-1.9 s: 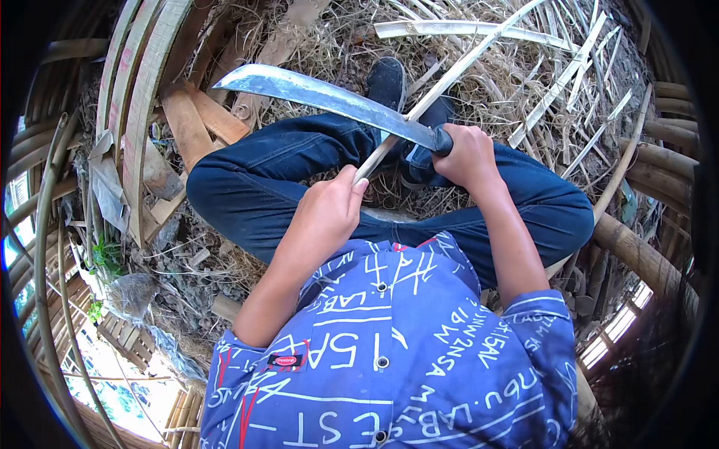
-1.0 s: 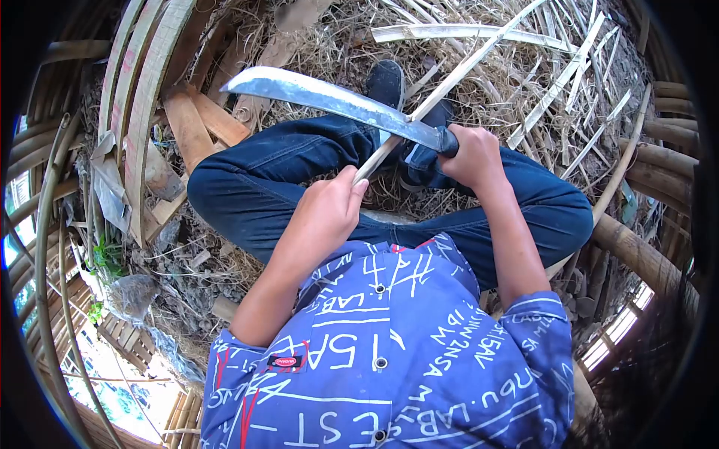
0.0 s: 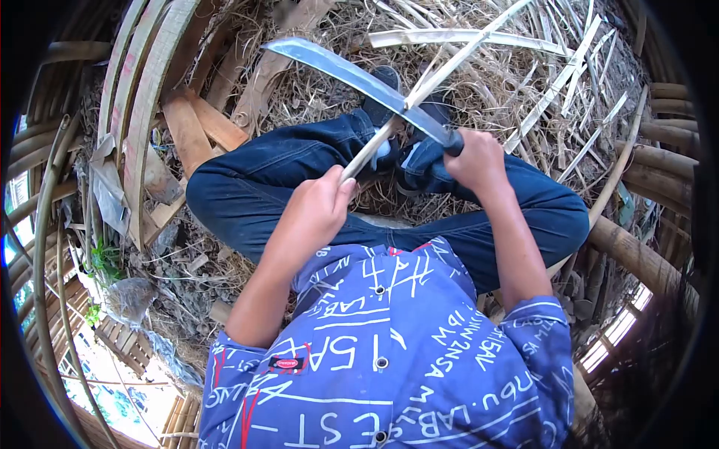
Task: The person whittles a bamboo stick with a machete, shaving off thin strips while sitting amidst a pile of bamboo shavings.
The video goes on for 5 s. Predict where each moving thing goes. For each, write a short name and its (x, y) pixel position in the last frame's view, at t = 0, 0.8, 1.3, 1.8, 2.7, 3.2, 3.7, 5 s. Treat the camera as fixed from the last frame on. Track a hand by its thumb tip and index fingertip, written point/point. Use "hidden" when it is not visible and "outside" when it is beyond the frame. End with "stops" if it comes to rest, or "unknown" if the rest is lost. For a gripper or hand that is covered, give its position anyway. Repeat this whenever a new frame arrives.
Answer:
machete with black handle: (373, 88) (377, 80) (402, 70) (396, 70) (406, 65) (426, 66) (449, 48) (356, 96)
long thin bamboo stick: (428, 86) (438, 89) (443, 84) (449, 83) (455, 85) (451, 77) (463, 85) (456, 67)
left hand: (349, 177)/(339, 184) (351, 181)/(339, 186) (353, 179)/(340, 184) (350, 185)/(339, 190) (355, 178)/(342, 183) (333, 190)/(323, 194) (326, 206)/(317, 209) (344, 184)/(333, 182)
right hand: (448, 146)/(456, 141) (458, 142)/(465, 138) (467, 129)/(472, 126) (472, 122)/(479, 121) (473, 128)/(477, 127) (496, 125)/(499, 119) (515, 113)/(517, 110) (420, 191)/(423, 181)

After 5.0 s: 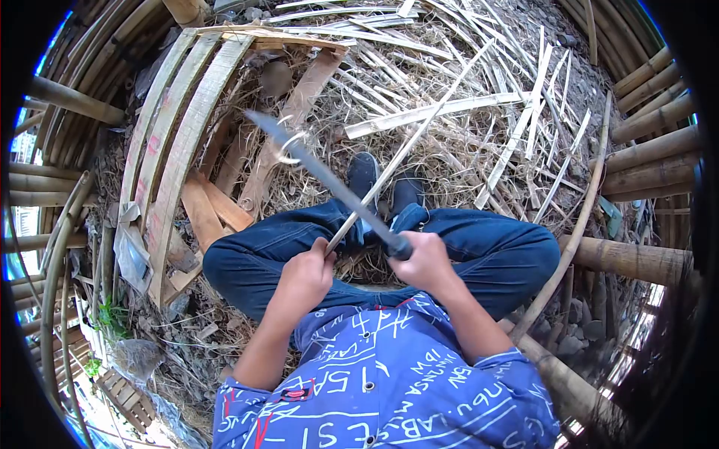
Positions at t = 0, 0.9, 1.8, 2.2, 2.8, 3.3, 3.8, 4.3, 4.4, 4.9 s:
machete with black handle: (335, 185) (361, 165) (346, 185) (319, 222) (395, 156) (332, 197) (385, 145) (453, 125) (457, 124) (512, 110)
long thin bamboo stick: (407, 150) (408, 162) (410, 163) (416, 158) (408, 166) (407, 167) (408, 166) (430, 185) (432, 180) (406, 176)
left hand: (331, 254)/(323, 253) (345, 260)/(337, 262) (344, 259)/(336, 260) (343, 258)/(339, 252) (343, 262)/(335, 265) (344, 260)/(336, 263) (344, 262)/(335, 265) (340, 275)/(330, 276) (331, 278)/(322, 277) (286, 292)/(279, 294)
right hand: (391, 253)/(393, 245) (425, 206)/(431, 199) (397, 260)/(404, 262) (394, 252)/(400, 250) (447, 204)/(454, 203) (402, 237)/(411, 229) (441, 187)/(449, 180) (495, 171)/(502, 169) (500, 167)/(506, 164) (529, 172)/(531, 173)

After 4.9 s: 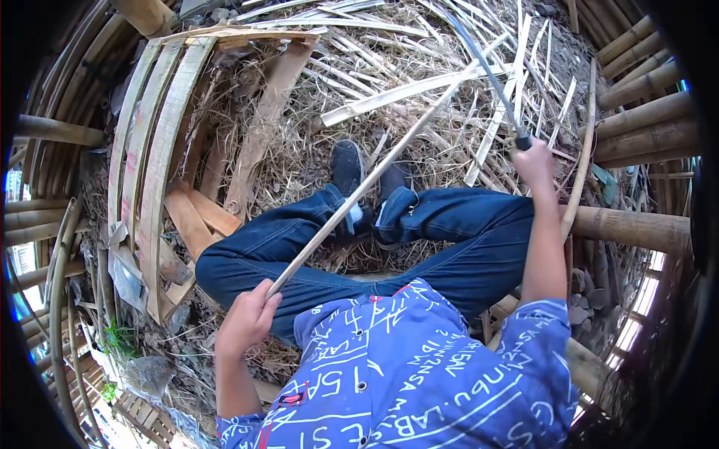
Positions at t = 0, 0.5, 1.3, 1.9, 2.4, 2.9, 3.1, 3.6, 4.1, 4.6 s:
machete with black handle: (494, 82) (374, 122) (422, 130) (292, 196) (317, 168) (402, 97) (409, 95) (449, 96) (329, 145) (387, 134)
long thin bamboo stick: (388, 161) (368, 158) (375, 124) (379, 125) (370, 130) (375, 145) (378, 142) (373, 153) (373, 129) (374, 122)
left hand: (278, 295)/(271, 297) (268, 285)/(263, 288) (298, 264)/(291, 266) (329, 248)/(322, 251) (325, 249)/(319, 254) (325, 267)/(318, 269) (321, 267)/(315, 270) (310, 280)/(305, 287) (338, 242)/(336, 249) (346, 228)/(343, 242)
right hand: (518, 145)/(520, 145) (435, 160)/(439, 154) (432, 171)/(434, 174) (366, 235)/(370, 227) (392, 194)/(399, 185) (443, 143)/(451, 140) (454, 135)/(465, 132) (483, 143)/(491, 142) (373, 224)/(377, 221) (401, 222)/(408, 221)

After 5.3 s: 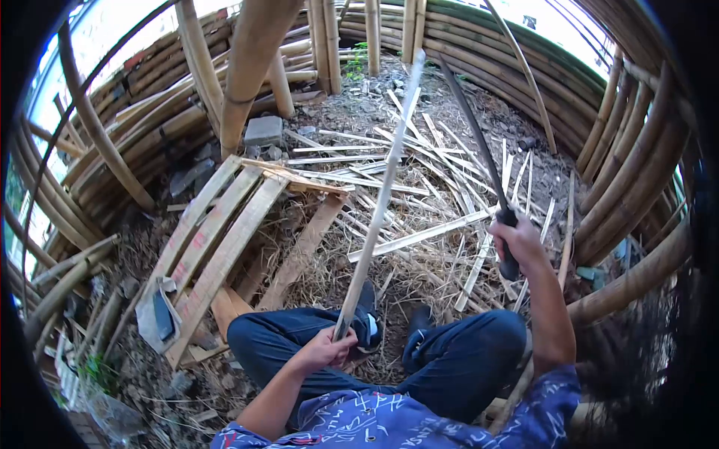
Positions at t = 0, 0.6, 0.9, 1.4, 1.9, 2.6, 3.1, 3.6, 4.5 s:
machete with black handle: (486, 155) (375, 188) (370, 206) (438, 195) (435, 224) (372, 289) (367, 304) (367, 300) (376, 270)
long thin bamboo stick: (383, 200) (435, 153) (459, 169) (443, 210) (431, 235) (415, 245) (413, 246) (409, 248) (404, 261)
left hand: (356, 338)/(356, 340) (375, 234)/(367, 239) (396, 245)/(390, 247) (387, 276)/(379, 280) (380, 305)/(373, 308) (391, 318)/(388, 322) (379, 325)/(372, 325) (375, 324)/(366, 325) (366, 338)/(356, 338)
right hand: (489, 224)/(497, 234) (422, 239)/(425, 235) (426, 243)/(432, 241) (467, 233)/(470, 231) (471, 248)/(474, 245) (411, 319)/(424, 315) (419, 316)/(423, 312) (418, 314)/(422, 309) (413, 301)/(417, 299)

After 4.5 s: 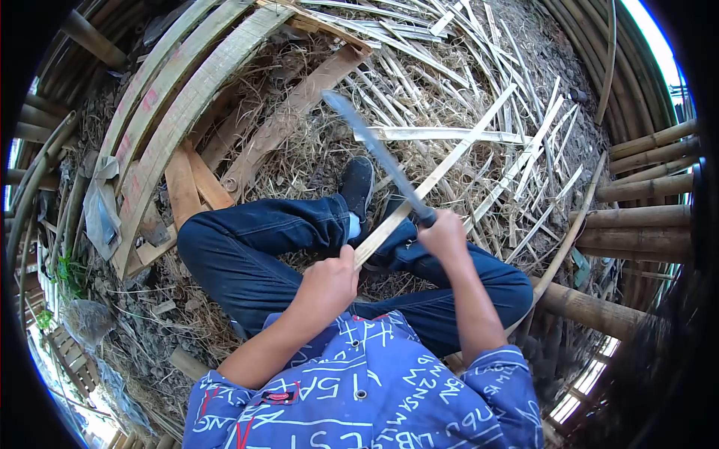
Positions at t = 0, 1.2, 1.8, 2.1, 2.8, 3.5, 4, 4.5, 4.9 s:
machete with black handle: (388, 164) (414, 147) (451, 120) (490, 154) (315, 195) (335, 190) (313, 215) (429, 150) (342, 199)
long thin bamboo stick: (437, 174) (433, 180) (432, 191) (403, 208) (418, 158) (407, 163) (405, 168) (401, 181) (406, 164)
left hand: (356, 266)/(343, 263) (366, 291)/(352, 282) (355, 318)/(340, 303) (306, 339)/(291, 324) (358, 278)/(340, 264) (347, 287)/(332, 272) (348, 290)/(333, 273) (341, 306)/(327, 288) (345, 282)/(330, 266)
right hand: (423, 222)/(428, 220) (449, 204)/(453, 206) (475, 174)/(480, 176) (494, 193)/(500, 197) (375, 257)/(379, 253) (401, 231)/(407, 224) (392, 240)/(400, 232) (457, 200)/(462, 200) (398, 243)/(404, 239)

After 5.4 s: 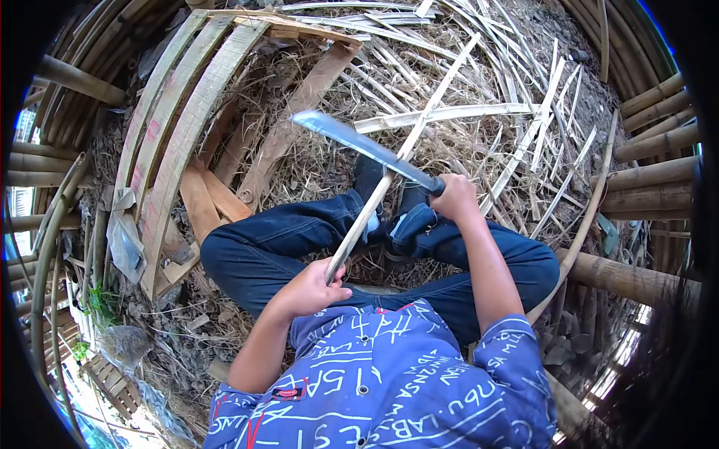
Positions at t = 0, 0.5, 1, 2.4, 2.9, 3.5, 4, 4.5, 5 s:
machete with black handle: (376, 152) (383, 147) (345, 197) (363, 176) (412, 123) (490, 111) (425, 147) (379, 183) (415, 215)
long thin bamboo stick: (402, 155) (402, 156) (401, 153) (388, 163) (388, 172) (376, 175) (395, 142) (396, 149) (386, 159)
left hand: (352, 291)/(338, 278) (352, 295)/(338, 280) (355, 284)/(337, 273) (343, 296)/(328, 284) (339, 310)/(323, 296) (314, 331)/(296, 315) (345, 262)/(337, 266) (342, 261)/(350, 257) (332, 261)/(337, 249)
right hand: (433, 191)/(438, 186) (439, 181)/(443, 177) (411, 225)/(418, 216) (423, 212)/(429, 203) (459, 168)/(463, 164) (498, 158)/(502, 162) (429, 195)/(435, 199) (383, 254)/(391, 254) (406, 283)/(410, 282)

